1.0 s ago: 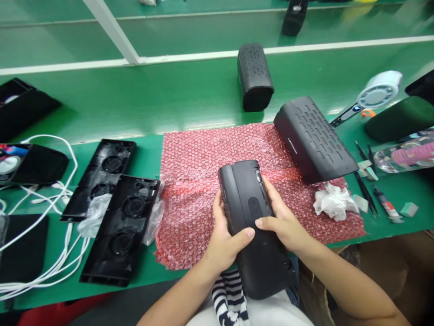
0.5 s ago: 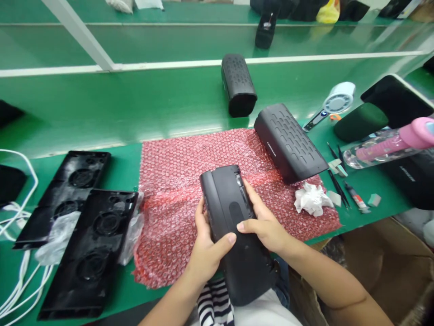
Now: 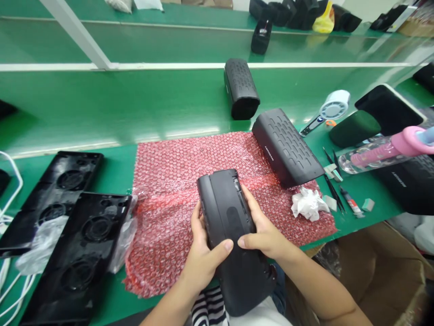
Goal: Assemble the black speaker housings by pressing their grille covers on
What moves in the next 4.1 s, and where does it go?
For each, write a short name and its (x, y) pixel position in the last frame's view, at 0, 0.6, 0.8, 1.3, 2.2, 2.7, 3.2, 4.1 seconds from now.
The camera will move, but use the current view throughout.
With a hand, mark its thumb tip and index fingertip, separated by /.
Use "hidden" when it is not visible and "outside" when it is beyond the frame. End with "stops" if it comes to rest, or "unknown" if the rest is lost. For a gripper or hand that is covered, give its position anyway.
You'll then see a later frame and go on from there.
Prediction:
black speaker housing: (233, 239) (232, 240) (232, 239) (232, 239) (233, 239) (231, 232) (230, 230) (246, 233)
left hand: (230, 233)/(200, 202) (231, 233)/(200, 202) (230, 234)/(200, 203) (229, 234)/(200, 202) (227, 232)/(200, 203) (226, 230)/(198, 203) (226, 229)/(198, 202) (232, 226)/(209, 196)
right hand: (237, 244)/(240, 186) (236, 244)/(239, 185) (235, 244)/(239, 185) (236, 243)/(239, 185) (237, 243)/(238, 183) (238, 244)/(238, 184) (237, 244)/(238, 183) (267, 224)/(260, 199)

